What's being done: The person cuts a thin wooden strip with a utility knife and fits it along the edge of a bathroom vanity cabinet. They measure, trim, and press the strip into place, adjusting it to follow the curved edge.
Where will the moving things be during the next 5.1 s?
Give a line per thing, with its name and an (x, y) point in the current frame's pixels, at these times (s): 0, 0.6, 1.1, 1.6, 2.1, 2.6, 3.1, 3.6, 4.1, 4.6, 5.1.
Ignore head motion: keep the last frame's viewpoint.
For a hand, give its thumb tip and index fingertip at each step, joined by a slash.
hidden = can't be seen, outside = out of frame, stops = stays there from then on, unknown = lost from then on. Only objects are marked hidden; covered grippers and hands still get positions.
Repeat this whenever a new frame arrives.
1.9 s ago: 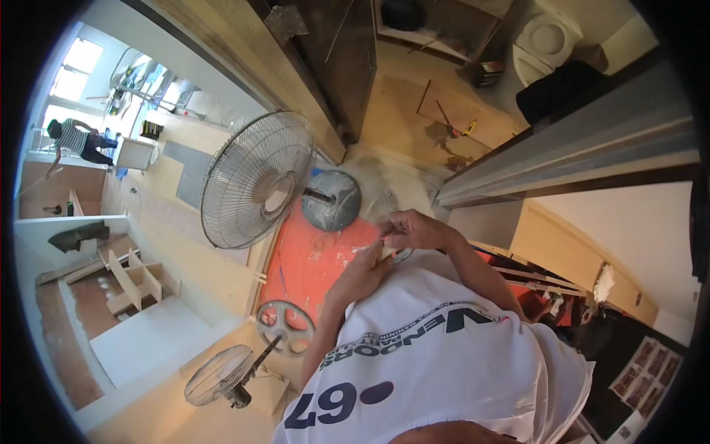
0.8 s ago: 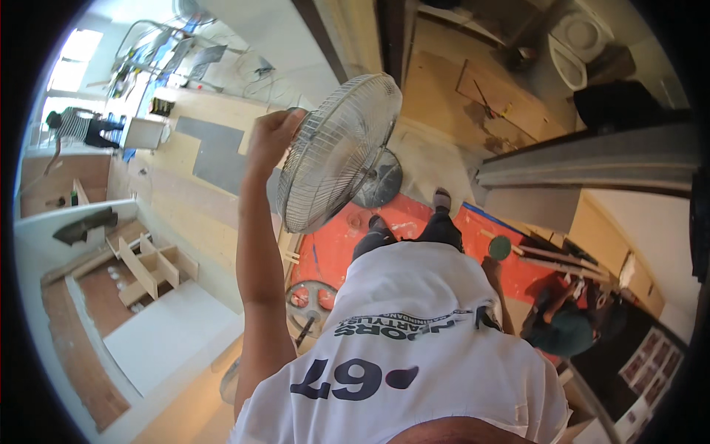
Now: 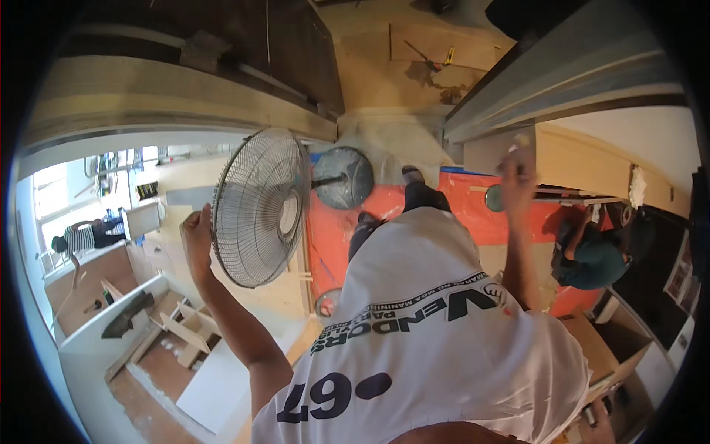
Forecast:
pedestal fan with wire cage and grey round base: (264, 205) (293, 223) (294, 228) (293, 229) (290, 204) (294, 216) (292, 213) (297, 192) (287, 194) (302, 210) (291, 207)
roll of cream masking tape: (519, 143) (466, 133) (330, 206) (301, 188) (406, 141) hidden hidden hidden hidden hidden hidden
left hand: (206, 207)/(211, 224) (243, 235)/(247, 260) (236, 236)/(248, 252) (234, 255)/(244, 246) (235, 223)/(238, 217) (279, 234)/(264, 231) (292, 219)/(283, 211) (301, 174)/(292, 173) (289, 178)/(283, 170) (304, 210)/(289, 199) (352, 274)/(347, 270)
right hand: (509, 158)/(508, 147) (467, 134)/(459, 124) (322, 213)/(325, 189) (288, 177)/(296, 177) (398, 143)/(398, 142) (469, 277)/(466, 276) (472, 273)/(474, 263) (473, 260)/(476, 249) (475, 273)/(475, 266) (495, 263)/(494, 255) (495, 259)/(496, 252)

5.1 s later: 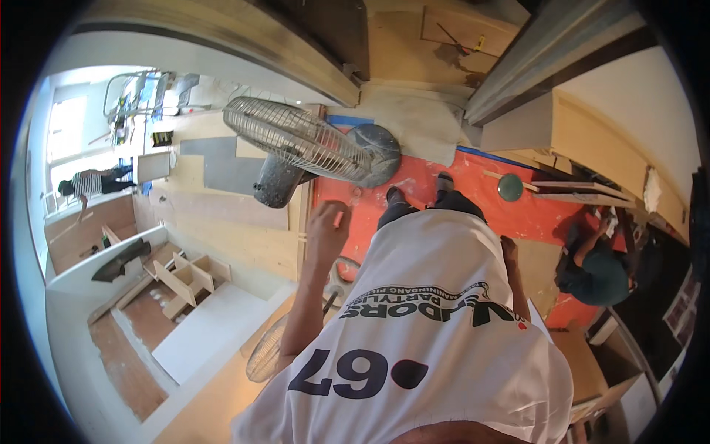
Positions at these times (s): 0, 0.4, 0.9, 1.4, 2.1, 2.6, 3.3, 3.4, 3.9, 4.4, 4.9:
pedestal fan with wire cage and grey round base: (297, 144) (297, 144) (302, 135) (319, 123) (323, 121) (314, 132) (306, 148) (307, 148) (304, 153) stops
roll of cream masking tape: hidden hidden hidden hidden hidden hidden (572, 211) (579, 205) (558, 188) (546, 172) (454, 131)
left hand: (347, 210)/(342, 205) (310, 191)/(291, 193) (312, 164)/(298, 163) (324, 160)/(315, 164) (331, 158)/(320, 159) (326, 173)/(316, 173) (324, 182)/(311, 185) (330, 184)/(316, 186) (334, 192)/(327, 192) (389, 191)/(393, 193) (445, 142)/(470, 137)
right hand: (500, 240)/(501, 234) (515, 241)/(515, 234) (529, 273)/(530, 267) (536, 259)/(536, 252) (538, 235)/(538, 229) (534, 239)/(533, 233) (567, 215)/(569, 203) (575, 209)/(577, 196) (553, 193)/(553, 180) (540, 180)/(544, 159) (443, 170)/(435, 151)

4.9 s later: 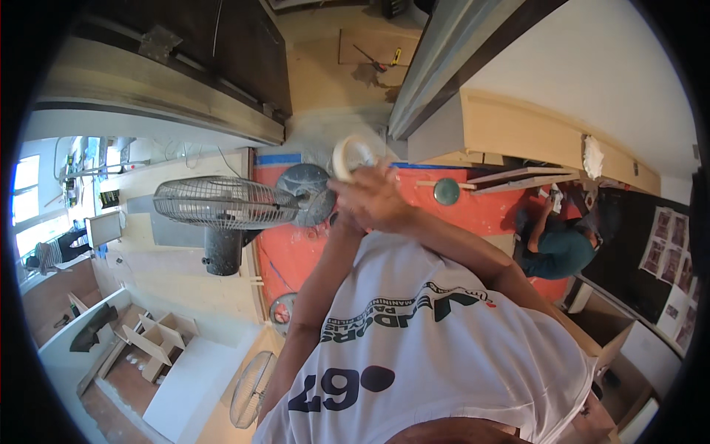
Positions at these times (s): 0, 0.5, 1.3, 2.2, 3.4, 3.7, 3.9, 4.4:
roll of cream masking tape: (357, 159) (433, 108) (371, 82) outside outside outside outside outside
left hand: (355, 170)/(380, 159) (319, 156)/(340, 138) (364, 92)/(370, 87) outside outside outside outside outside
right hand: (353, 199)/(341, 183) (417, 121)/(412, 108) (374, 115)/(379, 95) outside outside stops

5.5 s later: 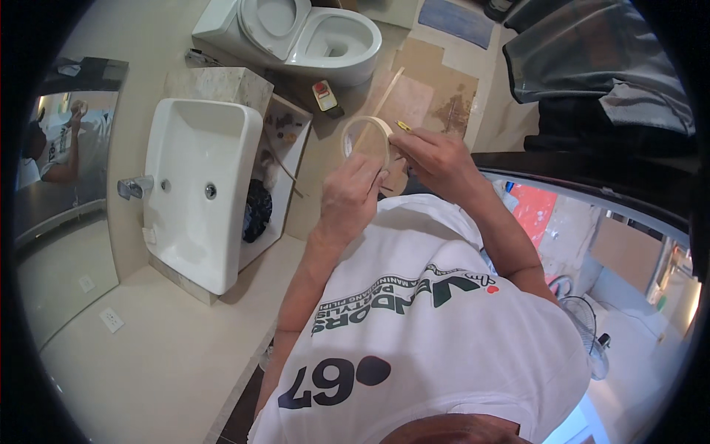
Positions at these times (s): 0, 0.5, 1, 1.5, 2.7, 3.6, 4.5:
roll of cream masking tape: (366, 142) (362, 148) (371, 163) (367, 159) (396, 144) (420, 128) (338, 119)
yellow utility knife: (405, 127) (405, 127) (405, 127) (405, 127) (405, 127) (405, 127) (318, 112)
left hand: (382, 177)/(379, 165) (376, 179)/(373, 168) (372, 186)/(371, 174) (332, 161)/(333, 152) (381, 140)/(379, 140) (365, 178)/(361, 174) (335, 120)/(334, 116)
right hand: (405, 153)/(398, 139) (398, 153)/(391, 144) (398, 151)/(398, 149) (387, 164)/(378, 166) (398, 140)/(400, 140) (419, 130)/(422, 121) (338, 125)/(332, 114)

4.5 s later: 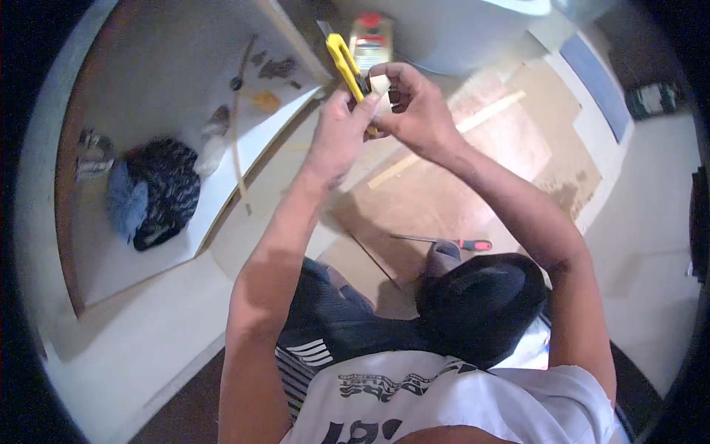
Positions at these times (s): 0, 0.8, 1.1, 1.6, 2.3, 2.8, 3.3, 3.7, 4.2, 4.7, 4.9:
roll of cream masking tape: (382, 98) (344, 75) (341, 77) (339, 89) (341, 105) (343, 110) (343, 120) (347, 120) (337, 119) (334, 116) (325, 114)
yellow utility knife: (347, 69) (275, 92) (276, 94) (283, 91) (285, 92) (283, 89) (310, 83) (310, 84) (295, 89) (298, 89) (291, 95)
left hand: (373, 94)/(376, 86) (275, 99)/(296, 110) (275, 99)/(295, 108) (286, 106)/(299, 107) (295, 114)/(300, 104) (292, 110)/(293, 106) (309, 123)/(292, 98) (310, 121)/(289, 94) (293, 109)/(294, 102) (278, 102)/(298, 98) (264, 99)/(290, 108)
right hand: (373, 112)/(374, 75) (332, 59)/(323, 51) (315, 55)/(316, 61) (312, 65)/(324, 79) (323, 100)/(313, 100) (307, 96)/(324, 106) (295, 106)/(325, 116) (299, 99)/(326, 112) (310, 100)/(308, 107) (308, 100)/(307, 110) (303, 106)/(295, 105)

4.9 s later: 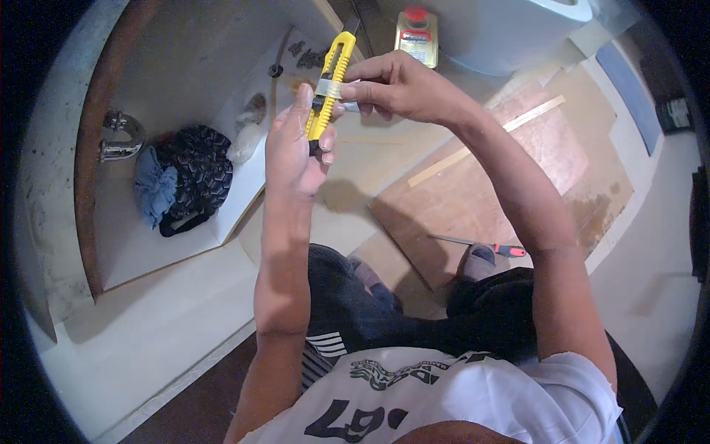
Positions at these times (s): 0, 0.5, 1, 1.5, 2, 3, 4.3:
roll of cream masking tape: (366, 105) (374, 114) (370, 103) (367, 116) (378, 115) (380, 102) (396, 110)
yellow utility knife: (330, 85) (352, 101) (348, 75) (344, 83) (355, 95) (357, 72) (371, 72)
left hand: (302, 88)/(329, 98) (330, 92)/(349, 106) (333, 95)/(334, 102) (322, 93)/(347, 113) (330, 98)/(357, 115) (347, 96)/(343, 102) (373, 114)/(359, 94)
right hand: (344, 96)/(334, 96) (357, 107)/(351, 111) (348, 93)/(352, 99) (351, 95)/(351, 106) (360, 96)/(354, 108) (353, 83)/(363, 95) (370, 83)/(373, 93)

